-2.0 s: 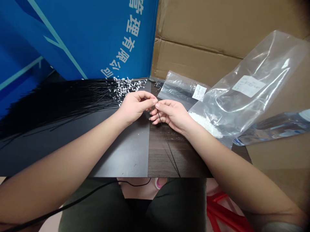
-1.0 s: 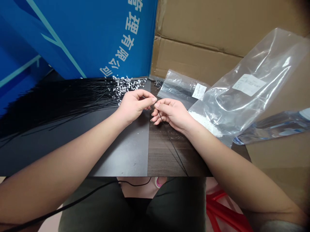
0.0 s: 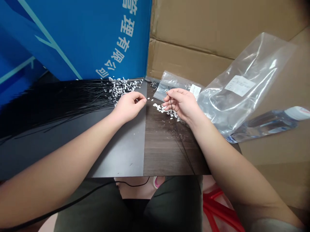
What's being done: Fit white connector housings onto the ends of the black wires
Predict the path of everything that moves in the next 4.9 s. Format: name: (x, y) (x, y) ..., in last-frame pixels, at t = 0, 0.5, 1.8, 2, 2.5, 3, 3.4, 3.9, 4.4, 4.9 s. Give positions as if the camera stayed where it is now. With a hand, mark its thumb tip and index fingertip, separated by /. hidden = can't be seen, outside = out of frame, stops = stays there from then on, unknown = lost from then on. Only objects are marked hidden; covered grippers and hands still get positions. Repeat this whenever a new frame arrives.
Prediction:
thin black wire: (180, 137) (181, 139) (183, 146) (183, 146) (185, 139) (184, 141) stops
left hand: (146, 100)/(145, 103) (153, 98)/(152, 102) (155, 98)/(147, 97) (155, 100)/(146, 97) (153, 104)/(148, 100) (154, 105)/(149, 101) (156, 103)/(152, 104) (153, 103)/(151, 104) (155, 103)/(152, 104) (155, 104)/(153, 106)
right hand: (166, 92)/(168, 95) (168, 90)/(170, 93) (163, 93)/(165, 95) (156, 99)/(159, 100) (153, 102)/(154, 103) stops

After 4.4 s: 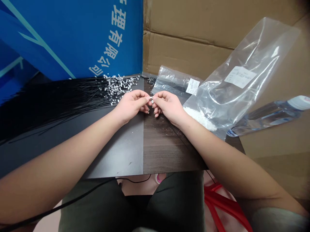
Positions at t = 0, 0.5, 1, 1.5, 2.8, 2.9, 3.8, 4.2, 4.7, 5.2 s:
thin black wire: (184, 138) (184, 138) (183, 139) (183, 138) (174, 142) (174, 142) (174, 142) (182, 138) (181, 136) (180, 135)

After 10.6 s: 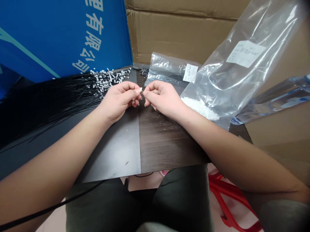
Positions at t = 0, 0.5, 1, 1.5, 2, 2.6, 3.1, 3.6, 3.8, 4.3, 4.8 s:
left hand: (143, 92)/(138, 93) (144, 92)/(139, 93) (145, 93)/(140, 94) (148, 96)/(142, 96) (147, 97)/(141, 98) (146, 95)/(139, 96) (145, 96)/(140, 97) stops
right hand: (142, 94)/(146, 95) (141, 94)/(147, 94) (140, 95)/(147, 95) (143, 99)/(149, 98) (142, 100)/(148, 100) (141, 99)/(146, 98) stops

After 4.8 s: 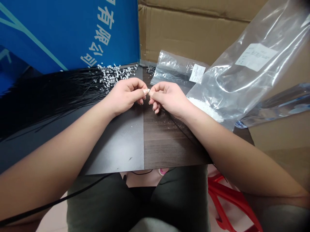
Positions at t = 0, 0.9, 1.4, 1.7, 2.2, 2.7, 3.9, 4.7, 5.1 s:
thin black wire: (181, 131) (181, 142) (167, 137) (163, 138) (149, 140) (139, 141) (122, 141) (128, 145) (128, 145)
small white connector housing: (148, 91) (149, 103) (153, 86) (151, 86) (151, 89) (151, 92) stops
left hand: (150, 93)/(147, 95) (149, 107)/(148, 107) (158, 95)/(155, 99) (156, 93)/(153, 96) (153, 97)/(149, 98) (150, 100)/(150, 100) (149, 94)/(147, 98) stops
right hand: (146, 96)/(152, 96) (148, 106)/(153, 107) (152, 87)/(157, 89) (150, 86)/(154, 89) (153, 87)/(154, 91) (152, 94)/(154, 97) (149, 93)/(157, 94) stops

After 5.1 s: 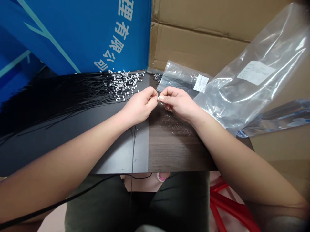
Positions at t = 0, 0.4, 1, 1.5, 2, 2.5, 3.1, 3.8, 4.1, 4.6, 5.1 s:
thin black wire: (134, 147) (133, 147) (138, 143) (141, 143) stops
left hand: (157, 99)/(155, 102) (156, 100)/(155, 103) (160, 101)/(158, 104) (158, 107)/(158, 110) (159, 107)/(157, 111) (157, 107)/(156, 109) (157, 105)/(156, 107) (156, 106)/(155, 108) (155, 106)/(155, 108) (157, 104)/(155, 106) (158, 104)/(155, 107)
right hand: (157, 100)/(164, 100) (158, 100)/(163, 101) (163, 98)/(167, 100) (162, 104)/(166, 105) (163, 105)/(165, 106) (162, 105)/(164, 106) (161, 103)/(165, 104) (161, 105)/(165, 105) (162, 104)/(165, 105) (160, 102)/(163, 104) (159, 101)/(163, 104)

